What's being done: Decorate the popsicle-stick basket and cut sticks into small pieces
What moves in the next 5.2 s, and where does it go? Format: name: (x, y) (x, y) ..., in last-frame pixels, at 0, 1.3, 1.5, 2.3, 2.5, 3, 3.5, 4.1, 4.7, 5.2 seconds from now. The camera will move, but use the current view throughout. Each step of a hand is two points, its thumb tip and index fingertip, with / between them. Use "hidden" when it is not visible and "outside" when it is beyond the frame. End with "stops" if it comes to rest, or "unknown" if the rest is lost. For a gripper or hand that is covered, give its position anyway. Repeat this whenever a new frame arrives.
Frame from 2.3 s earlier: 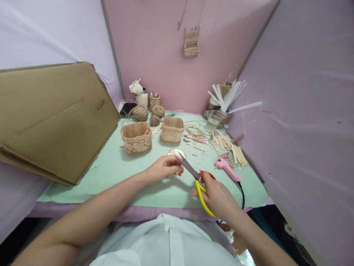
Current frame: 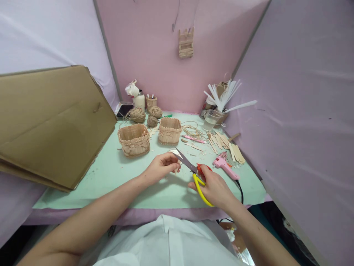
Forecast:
scissors with yellow and red handles: (195, 171) (197, 177) (200, 180) (199, 179) (200, 179) (200, 179) (200, 180) (200, 180) (206, 173) (204, 172)
small popsicle stick piece: (178, 158) (179, 162) (182, 166) (180, 164) (180, 164) (181, 164) (181, 164) (181, 165) (178, 171) (178, 168)
left hand: (180, 166)/(180, 164) (180, 171)/(181, 170) (182, 173)/(183, 171) (179, 173)/(185, 170) (180, 173)/(185, 171) (180, 173)/(185, 171) (181, 174)/(186, 171) (182, 173)/(184, 173) (184, 170)/(183, 169) (182, 169)/(180, 167)
right hand: (193, 181)/(199, 177) (199, 185)/(200, 185) (202, 186)/(205, 188) (200, 190)/(204, 185) (201, 190)/(204, 185) (198, 193)/(204, 187) (201, 193)/(205, 189) (205, 191)/(205, 190) (203, 180)/(208, 186) (200, 180)/(206, 185)

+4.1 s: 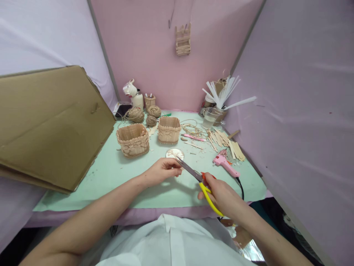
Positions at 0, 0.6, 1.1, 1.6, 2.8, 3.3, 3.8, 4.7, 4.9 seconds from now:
scissors with yellow and red handles: (200, 179) (206, 171) (204, 171) (200, 174) (200, 176) (200, 177) (206, 172) (199, 150) (199, 149)
left hand: (181, 172)/(184, 172) (183, 169)/(182, 168) (182, 168)/(180, 166) (181, 166)/(182, 165) (182, 168)/(185, 167) (182, 169)/(185, 167) (183, 167)/(183, 165) (182, 168)/(184, 169) (183, 168)/(183, 172)
right hand: (205, 189)/(206, 189) (203, 179)/(208, 184) (200, 179)/(206, 184) (199, 185)/(204, 179) (200, 186)/(205, 181) (198, 188)/(205, 182) (203, 180)/(208, 185) (183, 162)/(192, 160) (184, 159)/(192, 159)

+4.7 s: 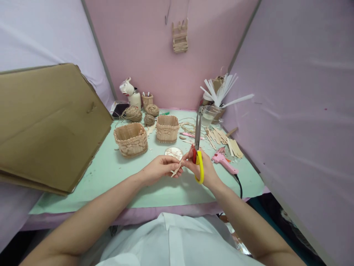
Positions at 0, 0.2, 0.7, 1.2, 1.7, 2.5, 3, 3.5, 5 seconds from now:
scissors with yellow and red handles: (197, 149) (197, 148) (197, 161) (200, 169) (193, 171) (185, 170) (185, 169) hidden (188, 164)
small popsicle stick piece: (177, 169) (178, 165) (172, 162) (170, 160) (173, 155) (172, 158) (173, 159) (174, 163) (171, 166)
left hand: (181, 166)/(183, 168) (182, 166)/(182, 171) (178, 158)/(175, 158) (174, 155)/(172, 156) (175, 157)/(172, 157) (175, 158)/(174, 159) (176, 157)/(174, 160) (177, 160)/(175, 162) (175, 161)/(173, 165)
right hand: (182, 160)/(191, 159) (183, 158)/(191, 158) (192, 167)/(198, 174) (198, 173)/(202, 185) (190, 180)/(198, 186) (182, 177)/(191, 184) (181, 178)/(192, 185) unknown

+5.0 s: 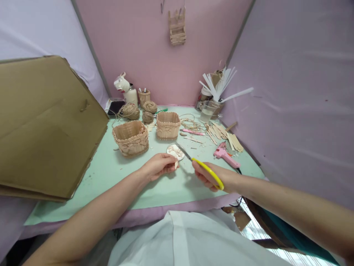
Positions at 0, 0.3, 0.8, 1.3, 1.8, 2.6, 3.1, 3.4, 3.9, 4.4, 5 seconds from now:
scissors with yellow and red handles: (194, 160) (211, 155) (205, 163) (197, 167) (191, 167) (191, 168) (196, 172) (201, 176) (205, 184) (206, 175) (200, 174)
small popsicle stick piece: (176, 163) (169, 154) (171, 151) (175, 152) (179, 154) (178, 158) (180, 158) (184, 162) (188, 172) (178, 165) (177, 163)
left hand: (180, 158)/(178, 163) (174, 151)/(171, 154) (175, 151)/(172, 151) (178, 154)/(178, 151) (180, 157)/(180, 157) (182, 159)/(179, 162) (182, 160)/(183, 163) (186, 163)/(187, 167) (187, 173)/(190, 178) (179, 165)/(179, 169) (177, 162)/(178, 165)
right hand: (192, 161)/(202, 175) (210, 156)/(214, 170) (203, 166)/(206, 176) (194, 174)/(200, 178) (188, 174)/(193, 179) (189, 177)/(195, 181) (194, 180)/(202, 183) (201, 186)/(207, 187) (204, 196)/(212, 194) (203, 181)/(211, 188) (198, 180)/(206, 189)

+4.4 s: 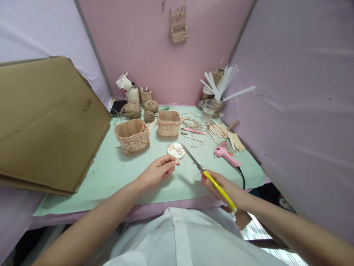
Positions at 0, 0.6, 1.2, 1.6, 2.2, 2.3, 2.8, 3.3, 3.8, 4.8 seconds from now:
scissors with yellow and red handles: (204, 172) (199, 172) (195, 175) (194, 175) (194, 176) (193, 176) (193, 178) (194, 179) (194, 180) (194, 185)
small popsicle stick piece: (177, 163) (176, 160) (180, 163) (181, 167) (180, 169) (179, 170) (181, 171) (182, 171) (176, 171) (176, 176)
left hand: (177, 162)/(178, 166) (176, 160)/(177, 163) (183, 163)/(180, 164) (183, 166)/(182, 164) (181, 166)/(181, 164) (181, 166)/(181, 164) (181, 166)/(182, 164) (183, 167)/(183, 165) (178, 170)/(177, 169) (177, 179)/(180, 177)
right hand: (201, 178)/(209, 185) (196, 177)/(204, 186) (192, 186)/(201, 186) (192, 189)/(198, 183) (192, 191)/(196, 183) (192, 191)/(195, 183) (192, 191)/(197, 187) (194, 191)/(198, 189) (195, 193)/(202, 189) (195, 195)/(200, 193)

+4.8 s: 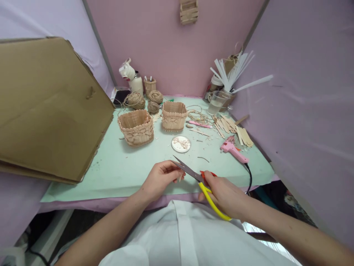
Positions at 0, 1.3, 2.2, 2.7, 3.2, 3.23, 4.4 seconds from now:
scissors with yellow and red handles: (200, 179) (201, 176) (201, 176) (202, 167) (199, 166) (198, 166) (195, 167)
small popsicle stick piece: (181, 169) (178, 167) (178, 167) (176, 167) (174, 156) (174, 156) (170, 158)
left hand: (182, 172)/(185, 171) (180, 170)/(183, 166) (180, 170)/(182, 168) (180, 162)/(178, 161) (177, 156)/(176, 149) (176, 156)/(175, 149) (173, 159)/(175, 156)
right hand: (200, 189)/(205, 187) (198, 192)/(206, 181) (202, 185)/(207, 183) (201, 175)/(208, 178) (195, 173)/(203, 178) (195, 173)/(202, 179) (193, 179)/(200, 171)

